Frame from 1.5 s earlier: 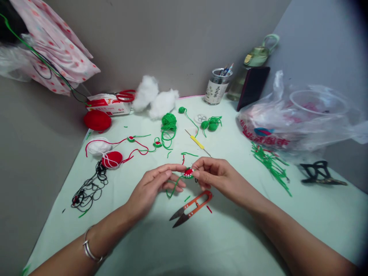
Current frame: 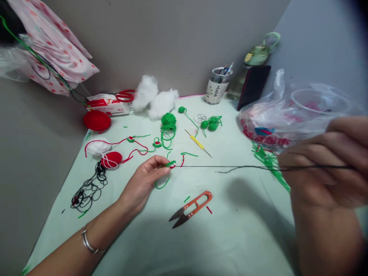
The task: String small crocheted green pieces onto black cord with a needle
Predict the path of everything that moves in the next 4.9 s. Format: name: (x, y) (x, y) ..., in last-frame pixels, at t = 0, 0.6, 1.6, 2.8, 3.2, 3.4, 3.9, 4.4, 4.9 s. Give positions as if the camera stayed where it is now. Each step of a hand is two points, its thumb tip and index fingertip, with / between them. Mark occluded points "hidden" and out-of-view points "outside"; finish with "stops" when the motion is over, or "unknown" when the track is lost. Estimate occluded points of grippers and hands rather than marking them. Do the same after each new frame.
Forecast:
red, white and green crocheted disc: (171, 165) (178, 173) (175, 176) (176, 177) (179, 179) (181, 184) (179, 181) (179, 180) (179, 176)
black cord with needle: (247, 166) (187, 176) (182, 182) (185, 189) (187, 185) (188, 191) (222, 164) (197, 180) (188, 188)
left hand: (172, 168)/(168, 164) (179, 173)/(177, 170) (179, 175)/(172, 173) (173, 180)/(178, 179) (180, 182)/(179, 180) (185, 186)/(182, 184) (183, 181)/(179, 182) (184, 182)/(180, 179) (181, 175)/(180, 183)
right hand: (294, 158)/(248, 173) (187, 177)/(184, 178) (184, 182)/(186, 190) (179, 183)/(183, 189) (183, 173)/(185, 184) (183, 177)/(185, 183) (271, 120)/(274, 131) (197, 167)/(196, 166) (194, 183)/(181, 182)

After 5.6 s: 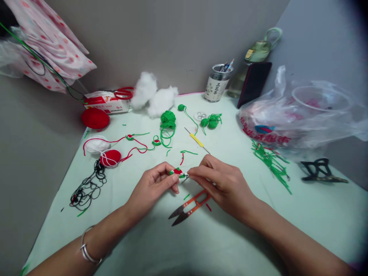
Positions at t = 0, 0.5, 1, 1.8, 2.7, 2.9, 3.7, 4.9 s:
red, white and green crocheted disc: (178, 172) (180, 176) (183, 179) (183, 178) (177, 180) (180, 180) (179, 172) (183, 178)
black cord with needle: (185, 177) (187, 179) (190, 181) (188, 186) (180, 193) (200, 184) (186, 176) (191, 173)
left hand: (179, 174)/(176, 179) (182, 177)/(180, 182) (180, 176)/(183, 187) (181, 177)/(182, 184) (183, 183)/(177, 187) (181, 182)/(174, 186) (177, 171)/(174, 178) (179, 178)/(181, 187)
right hand: (195, 174)/(190, 177) (193, 176)/(189, 180) (193, 179)/(194, 185) (192, 176)/(189, 179) (190, 183)/(184, 188) (231, 162)/(229, 169) (193, 178)/(189, 183) (189, 174)/(194, 179)

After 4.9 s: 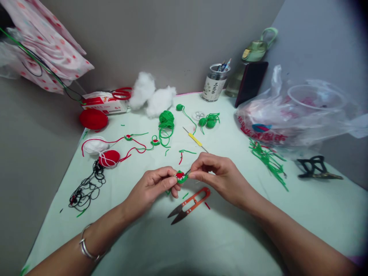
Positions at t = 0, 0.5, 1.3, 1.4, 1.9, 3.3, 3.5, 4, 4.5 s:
red, white and green crocheted disc: (181, 177) (179, 175) (177, 179) (174, 176) (169, 172) (175, 177) (176, 178) (174, 175) (137, 150)
black cord with needle: (189, 172) (184, 175) (213, 152) (203, 153) (192, 152) stops
orange thread snips: (190, 205) (190, 205) (190, 205) (190, 205) (184, 207) (186, 173) (186, 173) (194, 172) (198, 187)
left hand: (178, 177)/(179, 186) (179, 178)/(177, 186) (176, 176)/(172, 185) (175, 173)/(170, 182) (172, 167)/(166, 176) (176, 173)/(176, 182) (177, 173)/(176, 181) (174, 170)/(172, 183) (135, 139)/(130, 150)
right hand: (188, 173)/(192, 178) (186, 176)/(183, 176) (271, 118)/(270, 123) (246, 127)/(248, 124) (189, 209)/(187, 212) (180, 176)/(183, 186) (179, 176)/(183, 186) (191, 172)/(194, 186) (208, 150)/(203, 152)

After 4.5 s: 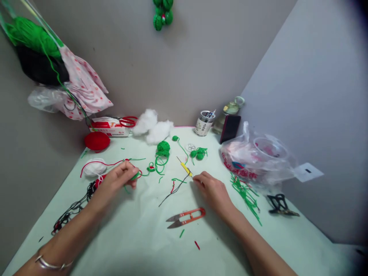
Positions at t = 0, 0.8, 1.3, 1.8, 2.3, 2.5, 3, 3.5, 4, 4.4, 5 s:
red, white and green crocheted disc: (135, 176) (136, 170) stops
black cord with needle: (177, 188) (175, 190) (177, 188) (204, 155) (206, 154) (206, 154) (210, 157) (183, 182) (177, 168) (184, 172) (184, 174)
left hand: (139, 169)/(132, 178) (143, 170)/(145, 165) (181, 178)/(183, 188) (190, 169)/(190, 173) (182, 167)/(183, 173) (182, 168)/(179, 173) (182, 170)/(180, 176) (180, 163)/(179, 170) (177, 155)/(176, 159) (180, 168)/(186, 169) (181, 165)/(173, 168)
right hand: (197, 181)/(193, 182) (187, 175)/(185, 177) (185, 178)/(184, 176) (229, 129)/(223, 136) (236, 127)/(233, 131) (242, 125)/(238, 130) (249, 125)/(246, 128) (184, 160)/(183, 170) (182, 170)/(177, 172) (187, 166)/(184, 172) (186, 164)/(185, 171)

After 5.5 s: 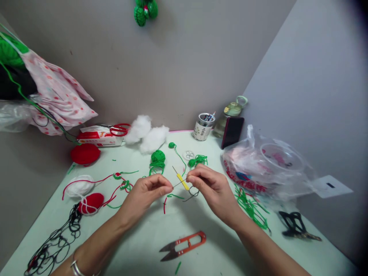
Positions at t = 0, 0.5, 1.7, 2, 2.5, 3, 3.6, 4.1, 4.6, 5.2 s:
black cord with needle: (187, 188) (168, 188) (175, 183) (186, 190) (169, 191) (180, 194) (173, 189) (201, 200) (192, 200) (186, 208)
green crocheted ball: (200, 164) (200, 164) (200, 164) (200, 164) (200, 164) (200, 164) (200, 164) (200, 164) (198, 169) (169, 181)
left hand: (171, 186)/(169, 189) (167, 178)/(167, 181) (163, 177)/(156, 175) (171, 185)/(170, 189) (168, 180)/(168, 184) (173, 190)/(171, 195) (166, 178)/(157, 181) (178, 208)/(180, 214) (178, 193)/(179, 195) (167, 179)/(169, 177)
right hand: (189, 176)/(188, 186) (173, 197)/(169, 201) (184, 184)/(184, 193) (188, 179)/(187, 187) (174, 198)/(172, 203) (183, 188)/(181, 195) (180, 193)/(180, 202) (205, 164)/(201, 168) (198, 173)/(195, 169) (186, 185)/(185, 188)

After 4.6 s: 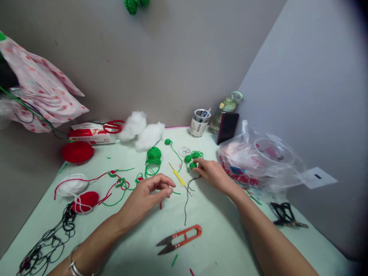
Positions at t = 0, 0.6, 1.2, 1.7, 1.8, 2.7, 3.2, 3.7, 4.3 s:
black cord with needle: (188, 195) (182, 203) (180, 204) (179, 205) (180, 205) (176, 204) (173, 207) (164, 212) (164, 214)
green crocheted ball: (194, 165) (163, 177) (163, 178) (164, 180) (161, 178) (160, 181) (157, 188) (148, 191) (147, 195)
left hand: (174, 189)/(175, 190) (162, 174)/(165, 173) (163, 174)/(161, 173) (169, 181)/(163, 175) (167, 179)/(162, 169) (164, 182)/(165, 172) (172, 189)/(167, 180) (171, 190)/(164, 181) (173, 196)/(170, 185)
right hand: (194, 169)/(191, 165) (181, 180)/(181, 183) (175, 187)/(175, 191) (174, 186)/(175, 194) (175, 187)/(172, 192) (175, 185)/(170, 190) (167, 193)/(172, 195) (169, 192)/(167, 192) (168, 191)/(169, 192)

